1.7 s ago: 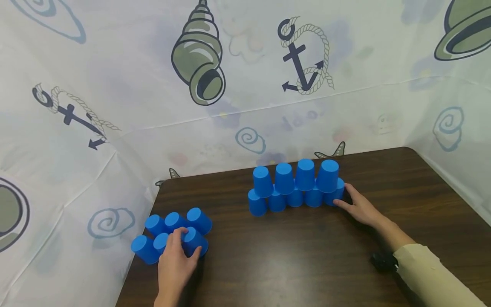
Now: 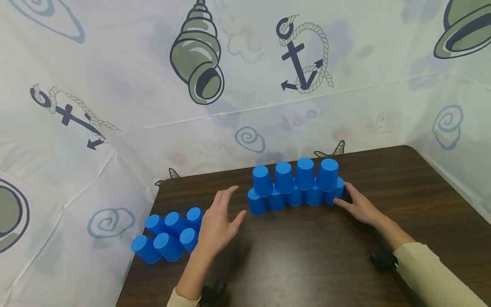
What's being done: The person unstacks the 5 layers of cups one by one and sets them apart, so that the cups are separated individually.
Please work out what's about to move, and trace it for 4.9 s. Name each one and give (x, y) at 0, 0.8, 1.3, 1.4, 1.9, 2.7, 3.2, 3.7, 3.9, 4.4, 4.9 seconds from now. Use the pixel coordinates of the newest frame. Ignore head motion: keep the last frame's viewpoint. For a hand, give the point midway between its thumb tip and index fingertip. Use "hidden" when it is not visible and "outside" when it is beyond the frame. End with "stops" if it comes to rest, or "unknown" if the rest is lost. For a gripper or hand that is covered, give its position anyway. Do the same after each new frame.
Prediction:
blue plastic cup: (262, 181) (263, 180) (260, 182) (255, 183) (219, 199) (222, 218) stops
blue plastic cup: (256, 203) (256, 203) (256, 203) (256, 203) (256, 203) (256, 203) (256, 203) (256, 203) (258, 200) (261, 207) (234, 229)
left hand: (236, 198) (261, 176) (255, 177) (251, 179) (213, 193) (218, 211) (224, 206) (252, 200) (257, 199) (257, 202) (230, 224)

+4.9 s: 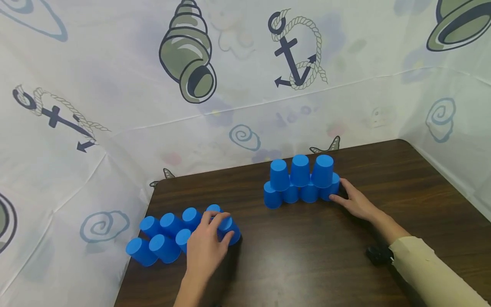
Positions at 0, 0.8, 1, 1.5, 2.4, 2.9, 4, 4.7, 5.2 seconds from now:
blue plastic cup: (229, 230) (215, 238) (216, 238) (214, 238) stops
blue plastic cup: (279, 175) (279, 175) (279, 175) (279, 175) (279, 175) (278, 172) (162, 254) (132, 277) (129, 278)
left hand: (226, 223) (210, 231) (210, 231) (226, 214) (275, 167) (272, 169) (154, 250) (121, 273) (107, 272)

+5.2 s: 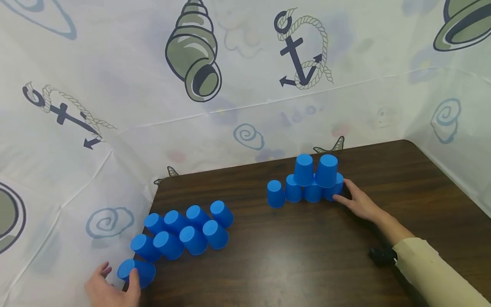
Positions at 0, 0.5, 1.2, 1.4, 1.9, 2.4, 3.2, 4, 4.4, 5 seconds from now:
blue plastic cup: (304, 170) (304, 170) (304, 170) (304, 170) (304, 169) (297, 174) (200, 246) (160, 271) stops
left hand: (112, 267) (176, 227) (280, 188) (288, 171) (301, 164) (293, 170) (192, 241) (151, 266) (150, 267) (147, 261)

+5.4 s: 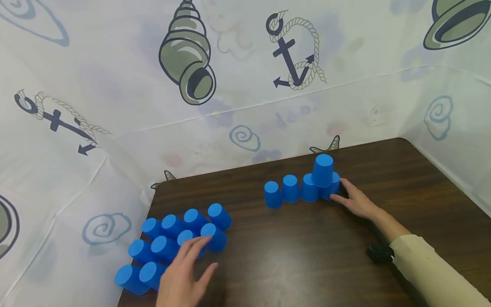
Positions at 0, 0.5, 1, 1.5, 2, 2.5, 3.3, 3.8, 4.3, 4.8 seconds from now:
blue plastic cup: (323, 171) (323, 171) (323, 171) (325, 169) (324, 175) (301, 207) (192, 266) (183, 269) stops
left hand: (209, 250) (288, 208) (324, 169) (325, 166) (322, 170) (299, 201) (190, 261) (178, 263) (176, 265) (173, 266)

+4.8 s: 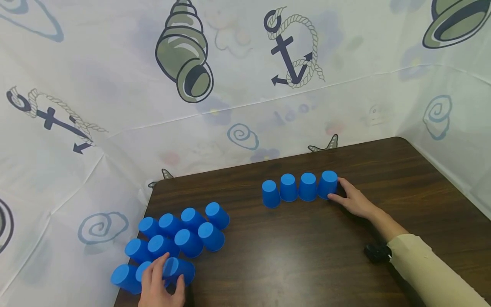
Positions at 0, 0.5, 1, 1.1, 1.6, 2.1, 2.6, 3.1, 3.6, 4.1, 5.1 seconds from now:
blue plastic cup: (270, 194) (270, 194) (270, 194) (270, 194) (272, 192) (266, 196) (254, 216) (211, 265) (203, 267) (204, 268) (198, 266)
left hand: (170, 265) (191, 248) (258, 221) (264, 213) (267, 186) (260, 188) (248, 208) (206, 255) (198, 261) (199, 260) (275, 200)

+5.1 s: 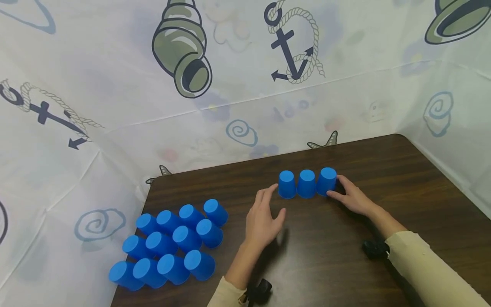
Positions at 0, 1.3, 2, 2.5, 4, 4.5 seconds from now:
blue plastic cup: (287, 184) (274, 194) (235, 251) (228, 258) stops
left hand: (274, 196) (269, 189) (229, 244) (222, 252) (286, 210) (297, 182)

